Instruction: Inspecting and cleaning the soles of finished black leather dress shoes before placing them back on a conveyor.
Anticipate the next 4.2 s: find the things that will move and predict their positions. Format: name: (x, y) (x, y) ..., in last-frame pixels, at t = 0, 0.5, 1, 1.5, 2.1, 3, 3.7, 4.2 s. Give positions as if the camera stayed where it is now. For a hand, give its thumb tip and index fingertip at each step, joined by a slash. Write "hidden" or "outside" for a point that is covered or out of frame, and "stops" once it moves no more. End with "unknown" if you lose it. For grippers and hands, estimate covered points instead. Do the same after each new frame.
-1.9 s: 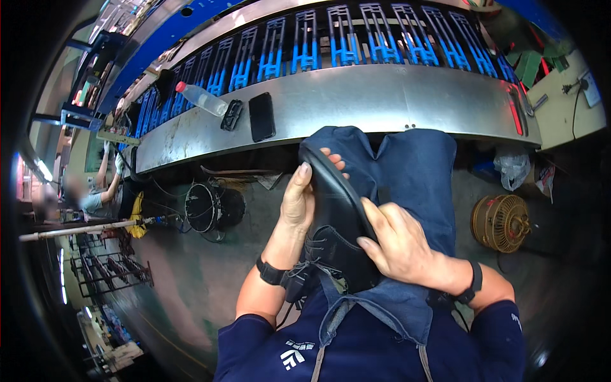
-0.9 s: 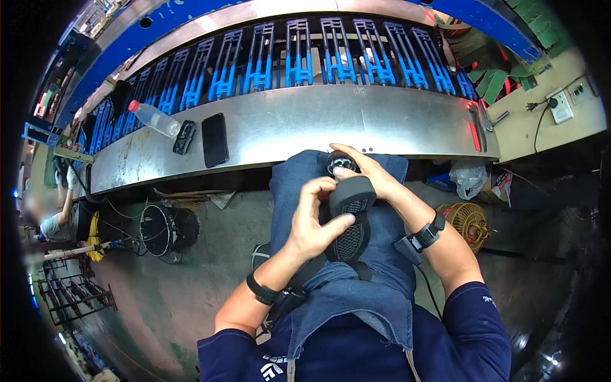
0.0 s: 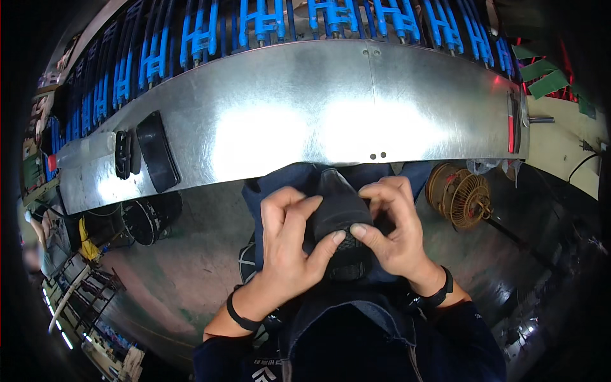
black leather dress shoe: (340, 218) (342, 326) outside (351, 363) (358, 323) (393, 307) (422, 266) (180, 38)
left hand: (338, 234)/(320, 198) (338, 342)/(329, 269) (341, 335)/(328, 251) (290, 328)/(242, 229) (348, 261)/(319, 210) (320, 285)/(322, 255) (364, 277)/(389, 217) (175, 13)/(170, 22)
right hand: (353, 229)/(361, 192) (360, 333)/(327, 297) (424, 316)/(366, 301) (365, 277)/(367, 210) (355, 262)/(360, 209) (432, 285)/(416, 259) (466, 202)/(430, 197) (485, 47)/(481, 46)

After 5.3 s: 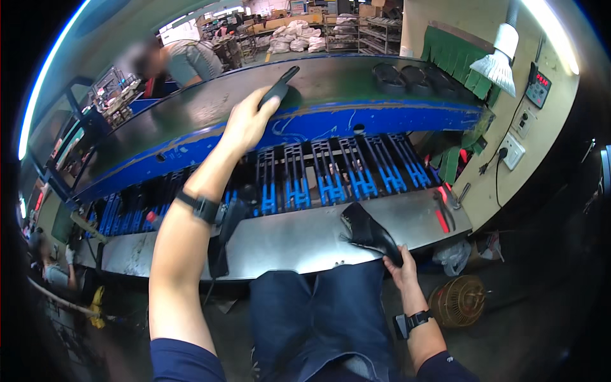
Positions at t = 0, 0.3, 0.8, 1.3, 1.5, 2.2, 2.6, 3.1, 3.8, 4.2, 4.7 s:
black leather dress shoe: (369, 232) (366, 233) (358, 331) (350, 321) (325, 330) (323, 349) (322, 347) (328, 350) (333, 343) (350, 333) (344, 333)
black rubber sole: (279, 88) (270, 293) (295, 312) (264, 326) (277, 326) (292, 330) (292, 329) (293, 347) (315, 315) (321, 314) (336, 309)
left hand: (280, 106)/(276, 94) (309, 344)/(301, 328) (281, 277)/(270, 265) (213, 290)/(251, 283) (235, 294)/(275, 290) (281, 324)/(314, 314) (280, 324)/(314, 314) (286, 337)/(318, 326) (324, 341)/(309, 312) (335, 345)/(319, 298) (329, 329)/(325, 298)
right hand: (400, 249)/(399, 244) (389, 250)/(396, 232) (365, 288)/(362, 275) (373, 301)/(346, 312) (350, 311)/(326, 321) (345, 342)/(323, 339) (343, 342)/(322, 340) (344, 345)/(327, 346) (349, 338)/(327, 337) (367, 313)/(339, 320) (368, 310)/(338, 314)

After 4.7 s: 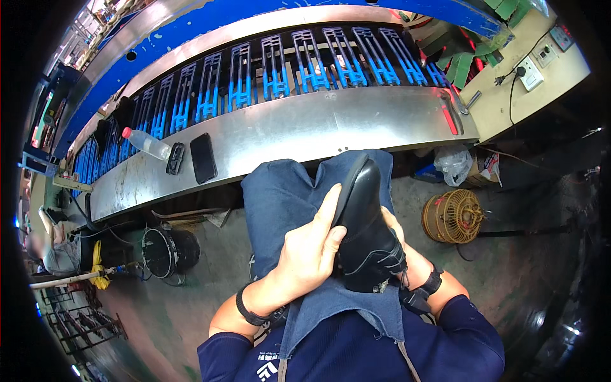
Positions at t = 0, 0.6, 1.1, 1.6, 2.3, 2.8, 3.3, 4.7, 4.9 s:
black leather dress shoe: (368, 229) (285, 245) (293, 245) (312, 217) (317, 177) (316, 160) (319, 153) (306, 211) (328, 207)
black rubber sole: (346, 201) (316, 238) (343, 268) (334, 205) (325, 221) (322, 198) (325, 181) hidden (340, 190)
left hand: (342, 226)/(336, 183) (246, 221)/(277, 202) (255, 222)/(289, 203) (288, 177)/(309, 179) (322, 216)/(308, 189) (320, 189)/(308, 169) (324, 182)/(309, 161) (296, 192)/(295, 185) (278, 191)/(307, 190)
right hand: (381, 204)/(346, 209) (306, 237)/(314, 212) (298, 236)/(291, 193) (343, 256)/(333, 223) (313, 185)/(314, 151) (326, 186)/(329, 164) (328, 175)/(331, 155) (325, 216)/(328, 197) (385, 215)/(374, 195)

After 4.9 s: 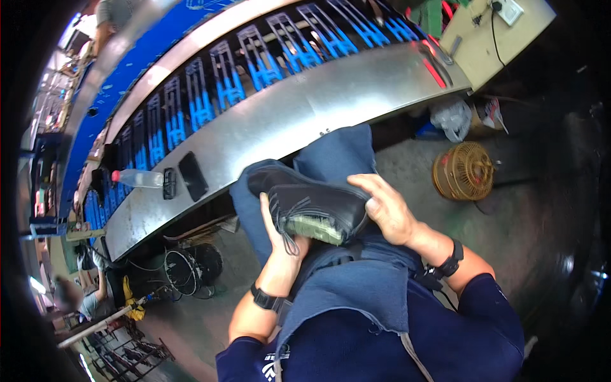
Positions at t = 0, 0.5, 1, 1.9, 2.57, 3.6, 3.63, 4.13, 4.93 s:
black leather dress shoe: (310, 203) (360, 193) (297, 124) (188, 102) stops
black rubber sole: (320, 183) (374, 170) (316, 131) hidden hidden hidden hidden hidden hidden
black leather dress shoe: hidden hidden hidden (365, 37) (340, 83) (368, 206) (365, 208) (247, 310) (233, 317)
black rubber sole: hidden hidden hidden outside outside (261, 242) (258, 245) (240, 251) (253, 247)
left hand: (262, 197)/(291, 188) (348, 224)/(335, 184) (288, 119)/(279, 116) (287, 38)/(293, 14) (258, 53)/(242, 28) (221, 210)/(234, 187) (213, 214)/(232, 191) (206, 236)/(255, 209) (225, 249)/(270, 219)
right hand: (367, 204)/(354, 182) (388, 155)/(369, 167) (367, 73)/(357, 81) (389, 53)/(393, 49) (371, 104)/(379, 88) (398, 175)/(369, 199) (395, 175)/(366, 198) (328, 254)/(302, 248) (333, 252)/(311, 250)

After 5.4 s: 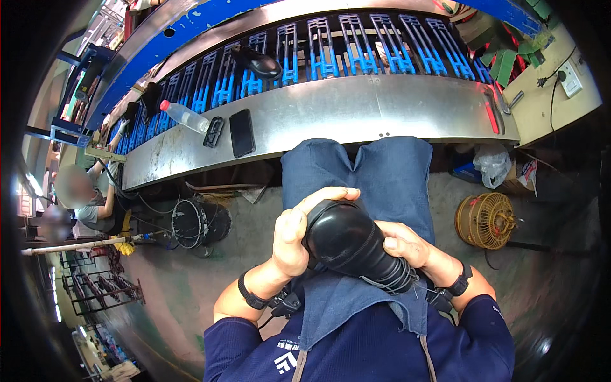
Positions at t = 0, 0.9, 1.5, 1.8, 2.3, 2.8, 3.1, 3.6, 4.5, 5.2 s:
black leather dress shoe: (357, 246) (357, 205) (345, 216) (357, 206) (339, 153) (347, 148) (349, 143) (354, 138) (341, 182) (359, 177)
black rubber sole: (315, 212) (337, 177) (350, 156) (379, 194) (343, 200) (349, 185) (351, 167) (358, 163) hidden hidden
left hand: (293, 210)/(344, 193) (345, 214)/(339, 174) (316, 206)/(338, 184) (328, 177)/(345, 171) (304, 202)/(313, 172) (354, 196)/(340, 169) (349, 170)/(340, 153) (358, 166)/(339, 144) (342, 178)/(317, 141) (357, 162)/(337, 139)
right hand: (381, 241)/(358, 237) (379, 219)/(363, 212) (355, 208)/(362, 175) (383, 244)/(384, 213) (327, 175)/(328, 124) (362, 153)/(362, 135) (358, 169)/(362, 145) (360, 149)/(355, 139) (344, 162)/(345, 125) (360, 156)/(360, 133)

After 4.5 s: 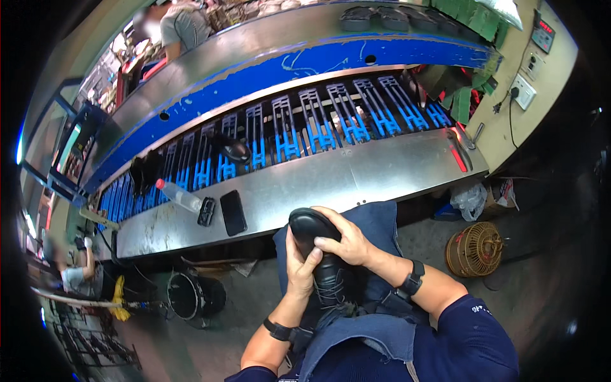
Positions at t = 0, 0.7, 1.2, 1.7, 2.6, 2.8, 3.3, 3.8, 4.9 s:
black leather dress shoe: (322, 253) (336, 243) (320, 248) (387, 242) (289, 147) (273, 139) (264, 136) stops
black rubber sole: hidden hidden (337, 244) (322, 207) (302, 161) hidden hidden hidden hidden
black leather dress shoe: hidden hidden (413, 89) (413, 89) (413, 89) (422, 105) (418, 119) (380, 154) (436, 191)
black rubber sole: (357, 18) (357, 18) (357, 18) (357, 18) (357, 18) (357, 18) (357, 18) (357, 18) (310, 266)
left hand: (322, 249)/(298, 219) (334, 233)/(315, 213) (299, 238)/(301, 230) (363, 278)/(359, 240) (289, 139)/(274, 144) (272, 144)/(253, 136) (303, 181)/(291, 165) (401, 82)/(408, 63) (331, 283)/(325, 277)
right hand: (322, 235)/(320, 202) (336, 227)/(334, 206) (358, 263)/(354, 239) (408, 213)/(393, 219) (409, 127)/(407, 132) (411, 110)/(418, 106) (413, 111)/(416, 116) (404, 176)/(413, 158) (419, 159)/(421, 140)

